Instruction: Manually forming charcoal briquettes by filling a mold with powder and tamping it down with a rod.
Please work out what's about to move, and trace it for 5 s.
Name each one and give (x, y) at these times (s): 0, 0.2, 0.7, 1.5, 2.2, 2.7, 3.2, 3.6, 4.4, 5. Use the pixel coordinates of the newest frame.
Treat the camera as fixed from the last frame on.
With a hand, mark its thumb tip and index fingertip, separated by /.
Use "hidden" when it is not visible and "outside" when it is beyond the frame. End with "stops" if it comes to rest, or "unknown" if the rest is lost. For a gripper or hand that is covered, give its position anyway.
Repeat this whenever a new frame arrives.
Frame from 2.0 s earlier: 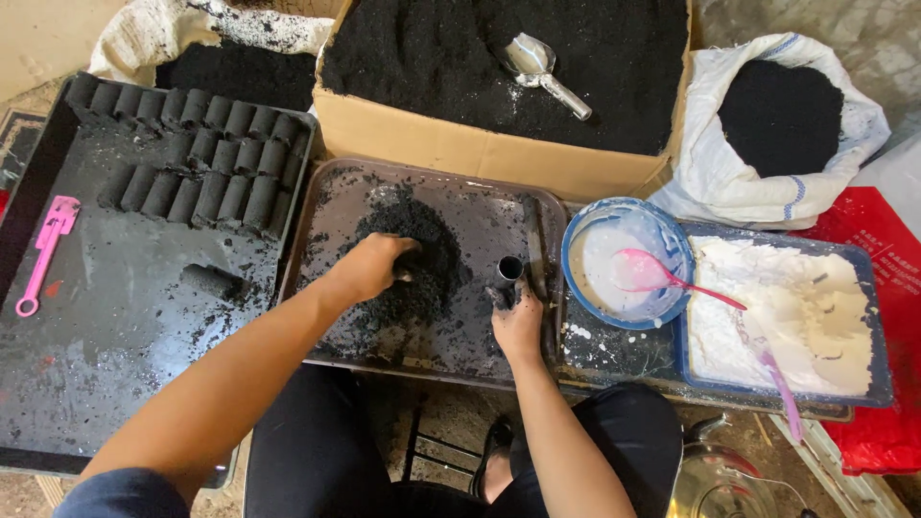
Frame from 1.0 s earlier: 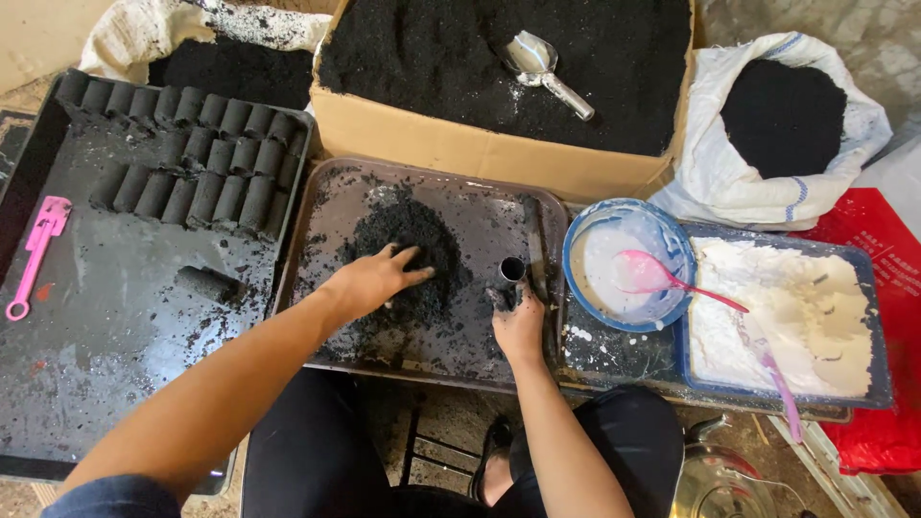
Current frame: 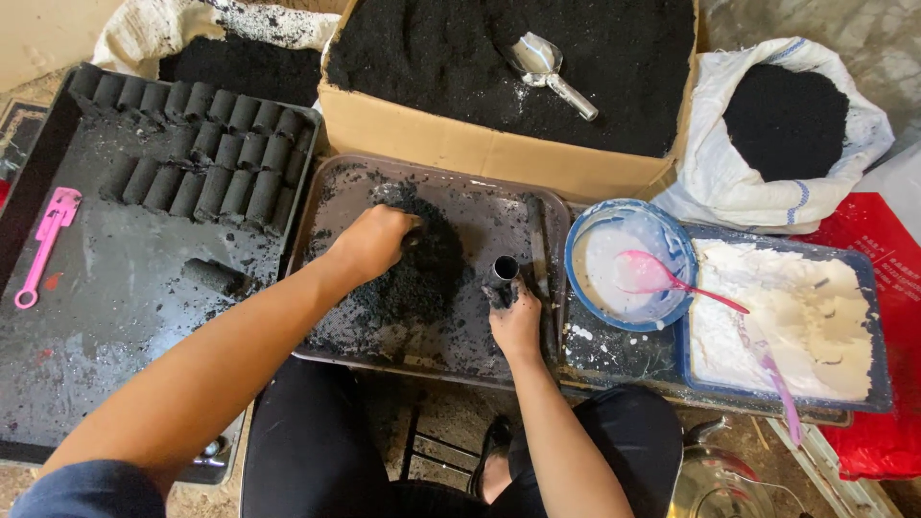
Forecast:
left hand: (399, 241)/(414, 235) (412, 241)/(433, 230) (418, 231)/(428, 227) (483, 251)/(481, 251) (495, 252)/(511, 252) (470, 238)/(484, 225) (422, 290)/(444, 254) (402, 267)/(415, 259) (485, 247)/(488, 242) (488, 248)/(489, 249)

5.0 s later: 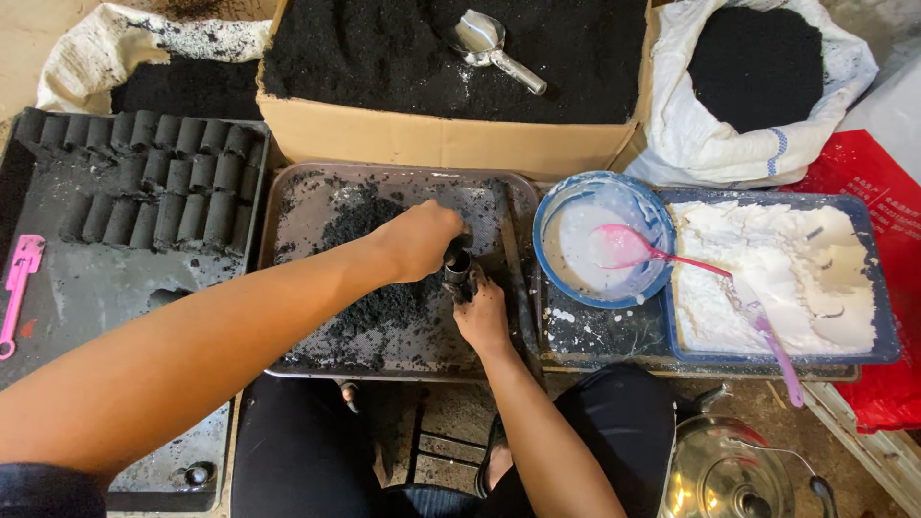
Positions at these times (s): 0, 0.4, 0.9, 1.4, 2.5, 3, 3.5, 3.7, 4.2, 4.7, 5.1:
left hand: (442, 246)/(445, 246) (441, 250)/(439, 253) (435, 242)/(459, 234) (431, 247)/(452, 236) (441, 246)/(449, 223) (451, 255)/(473, 239) (465, 236)/(475, 231) (458, 239)/(465, 236) (413, 236)/(426, 220) (390, 311)/(409, 264) (371, 288)/(392, 273)

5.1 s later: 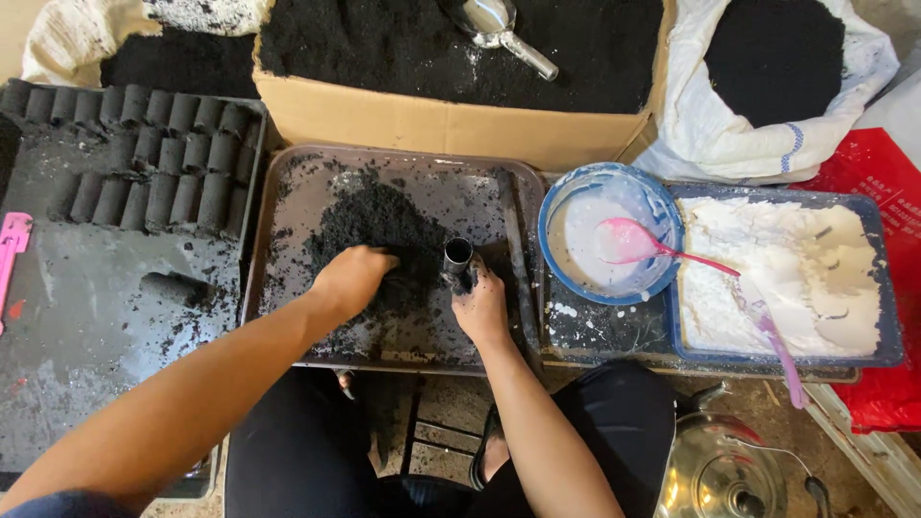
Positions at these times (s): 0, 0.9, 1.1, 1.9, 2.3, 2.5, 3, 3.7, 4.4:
left hand: (369, 277)/(392, 263) (435, 242)/(441, 243) (439, 241)/(445, 245) (452, 237)/(477, 230) (446, 236)/(479, 219) (433, 222)/(464, 203) (408, 299)/(428, 261) (403, 254)/(409, 246) (449, 244)/(451, 233)

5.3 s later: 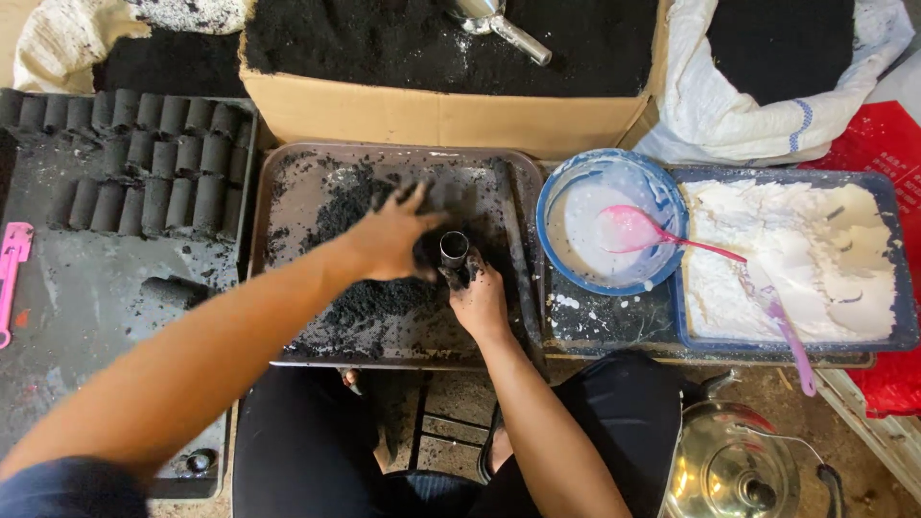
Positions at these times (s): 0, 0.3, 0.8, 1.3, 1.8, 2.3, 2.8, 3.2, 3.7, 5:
left hand: (434, 282)/(446, 220) (440, 284)/(442, 246) (378, 305)/(410, 272) (391, 275)/(405, 256) (435, 240)/(443, 224) (433, 236)/(431, 236) (431, 232)/(429, 235) (436, 230)/(454, 213) (410, 291)/(427, 226) (417, 238)/(431, 230)

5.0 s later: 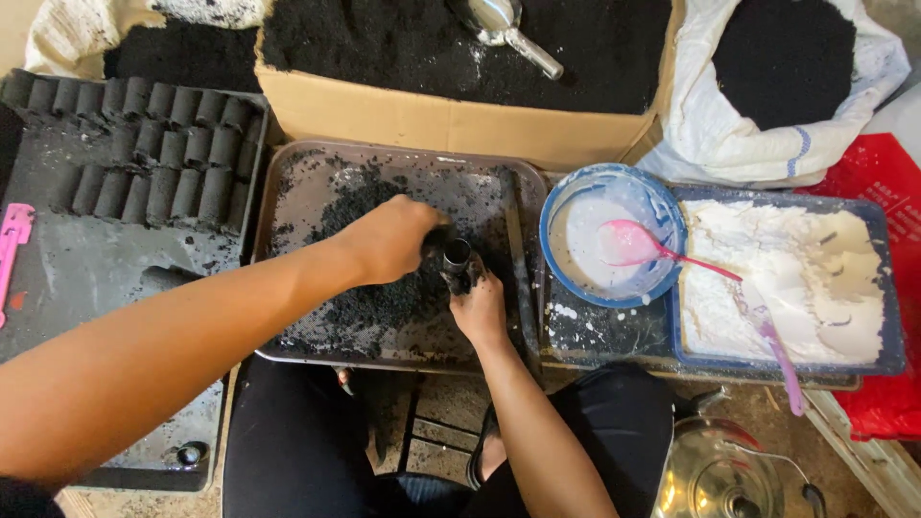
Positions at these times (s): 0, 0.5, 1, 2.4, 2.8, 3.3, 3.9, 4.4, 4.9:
metal tube mold: (456, 263) (457, 266) (458, 264) (459, 269) (459, 268) (455, 262) (450, 257) (446, 262) (430, 263)
left hand: (426, 242)/(439, 234) (437, 242)/(449, 240) (382, 277)/(362, 213) (429, 242)/(436, 236) (421, 248)/(441, 219) (442, 282)/(442, 237) (440, 275)/(449, 242) (435, 280)/(446, 247) (420, 281)/(437, 245)
right hand: (459, 284)/(461, 265) (456, 288)/(464, 269) (460, 277)/(461, 262) (455, 280)/(464, 266) (454, 286)/(462, 267) (453, 278)/(457, 265) (472, 284)/(478, 280) (427, 270)/(452, 255) (452, 256)/(478, 232)

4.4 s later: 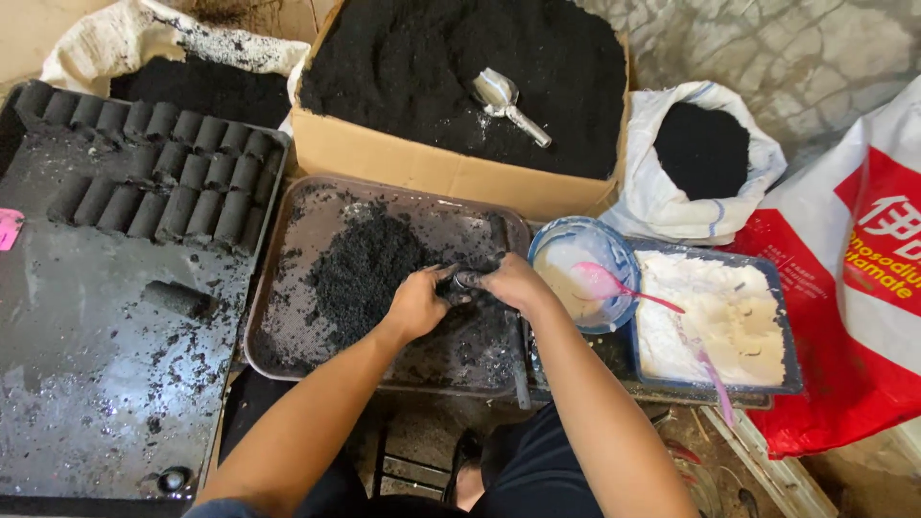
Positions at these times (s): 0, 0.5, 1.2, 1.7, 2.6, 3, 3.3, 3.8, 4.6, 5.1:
left hand: (453, 299)/(462, 272) (444, 298)/(458, 269) (449, 300)/(463, 276) (450, 297)/(464, 282) (417, 315)/(426, 297) (380, 356)/(406, 296) (371, 327)/(392, 298) (403, 282)/(413, 269) (457, 274)/(470, 266) (460, 269)/(495, 253)
right hand: (459, 286)/(473, 277) (462, 281)/(482, 263) (471, 273)/(472, 272) (480, 279)/(485, 264) (457, 299)/(462, 287) (463, 312)/(467, 295) (462, 313)/(465, 295) (457, 304)/(461, 288) stops

